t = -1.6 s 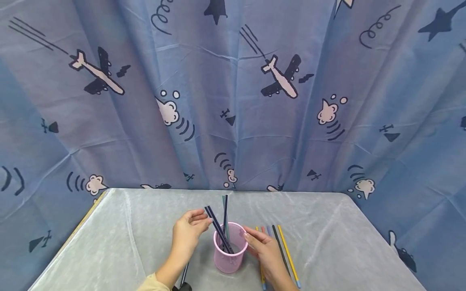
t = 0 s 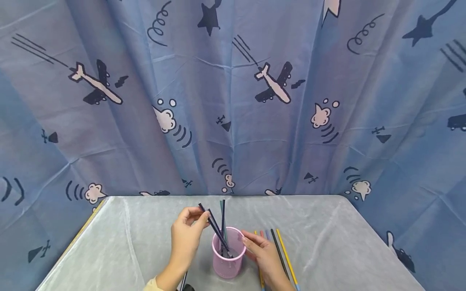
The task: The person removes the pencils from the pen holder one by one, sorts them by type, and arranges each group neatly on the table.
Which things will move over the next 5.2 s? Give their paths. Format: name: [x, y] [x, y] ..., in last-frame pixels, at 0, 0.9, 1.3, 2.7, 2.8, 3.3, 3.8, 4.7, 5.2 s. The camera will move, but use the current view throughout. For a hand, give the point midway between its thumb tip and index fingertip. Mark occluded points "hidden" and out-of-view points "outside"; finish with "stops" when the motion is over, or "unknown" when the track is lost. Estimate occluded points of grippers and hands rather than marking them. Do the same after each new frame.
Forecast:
dark blue pencil with white eraser: [215, 230] [205, 215] [199, 212] [183, 212] [184, 213] [188, 223] [186, 233] [178, 247] [177, 255]
left hand: [215, 211] [202, 198] [193, 195] [184, 191] [187, 190] [196, 197] [200, 203] [197, 218] [196, 226]

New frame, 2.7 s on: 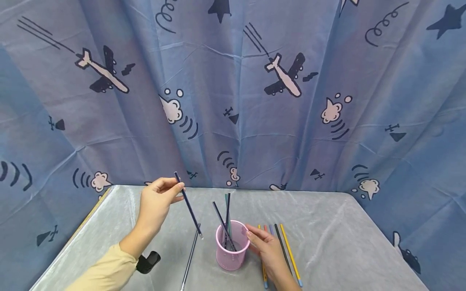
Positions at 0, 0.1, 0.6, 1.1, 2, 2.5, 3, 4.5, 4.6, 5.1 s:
dark blue pencil with white eraser: [189, 205] [189, 206] [193, 216] [191, 225] [183, 239] [182, 246] [180, 250] [180, 254] stops
left hand: [190, 184] [192, 184] [202, 190] [206, 196] [201, 211] [201, 219] [200, 223] [198, 229] stops

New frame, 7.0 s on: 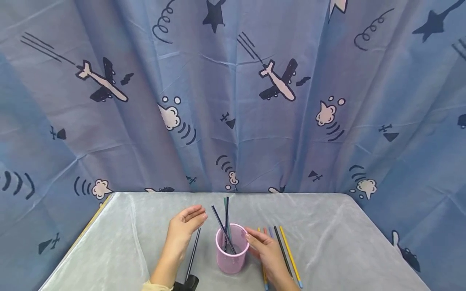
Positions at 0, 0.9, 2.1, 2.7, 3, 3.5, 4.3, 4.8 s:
dark blue pencil with white eraser: [224, 229] [224, 229] [225, 233] [229, 233] [230, 233] [225, 230] [206, 214] [192, 208]
left hand: [212, 210] [220, 209] [229, 213] [235, 218] [236, 219] [227, 212] [202, 195] [187, 188]

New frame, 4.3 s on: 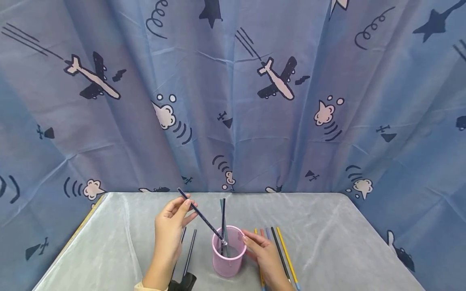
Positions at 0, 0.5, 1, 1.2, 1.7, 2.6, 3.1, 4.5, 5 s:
dark blue pencil with white eraser: [202, 217] [189, 210] [186, 209] [186, 214] [179, 231] [170, 246] [166, 254] [163, 260] [163, 260]
left hand: [198, 197] [183, 190] [186, 186] [189, 189] [192, 202] [189, 220] [186, 229] [182, 236] [182, 235]

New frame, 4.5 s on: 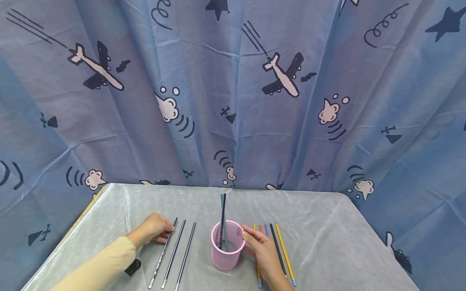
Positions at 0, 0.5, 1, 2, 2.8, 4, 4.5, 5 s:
dark blue pencil with white eraser: [223, 221] [223, 221] [223, 221] [223, 221] [224, 221] [225, 219] [221, 213] [208, 203]
left hand: [182, 229] [182, 228] [179, 229] [219, 209] [234, 206] [234, 203] [228, 195] [214, 185]

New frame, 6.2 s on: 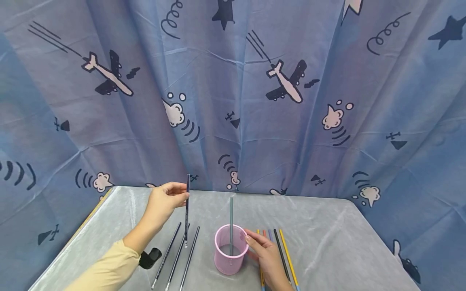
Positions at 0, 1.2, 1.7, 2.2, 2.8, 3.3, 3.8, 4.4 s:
dark blue pencil with white eraser: [187, 211] [178, 226] [169, 235] [163, 244] [159, 247] [157, 252] stops
left hand: [197, 190] [193, 204] [186, 212] [181, 222] [178, 226] [176, 232] [176, 232] [175, 227]

